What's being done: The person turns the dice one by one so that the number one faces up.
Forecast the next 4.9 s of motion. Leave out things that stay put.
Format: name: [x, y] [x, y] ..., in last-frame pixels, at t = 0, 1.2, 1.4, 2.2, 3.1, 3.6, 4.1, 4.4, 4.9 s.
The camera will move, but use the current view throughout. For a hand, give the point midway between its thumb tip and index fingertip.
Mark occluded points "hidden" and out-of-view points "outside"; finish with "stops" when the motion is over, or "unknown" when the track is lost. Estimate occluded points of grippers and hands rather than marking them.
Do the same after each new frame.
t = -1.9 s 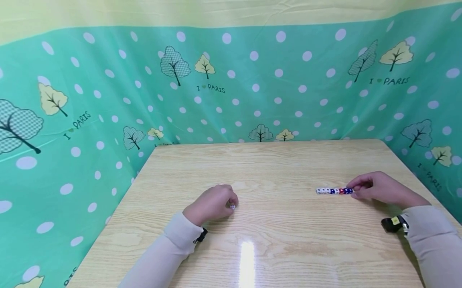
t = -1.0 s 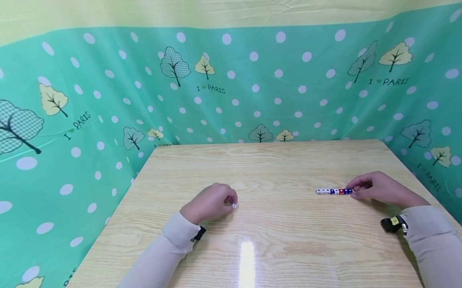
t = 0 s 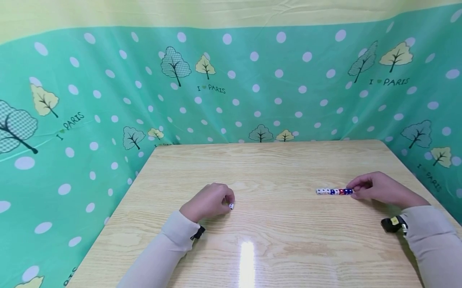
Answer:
small white die: [232, 206] [231, 206] [231, 205] [233, 203] [232, 205] [232, 205] [234, 205] [248, 200] [270, 194]
left hand: [228, 209] [229, 209] [229, 209] [228, 206] [224, 206] [224, 206] [231, 210] [245, 205] [266, 199]

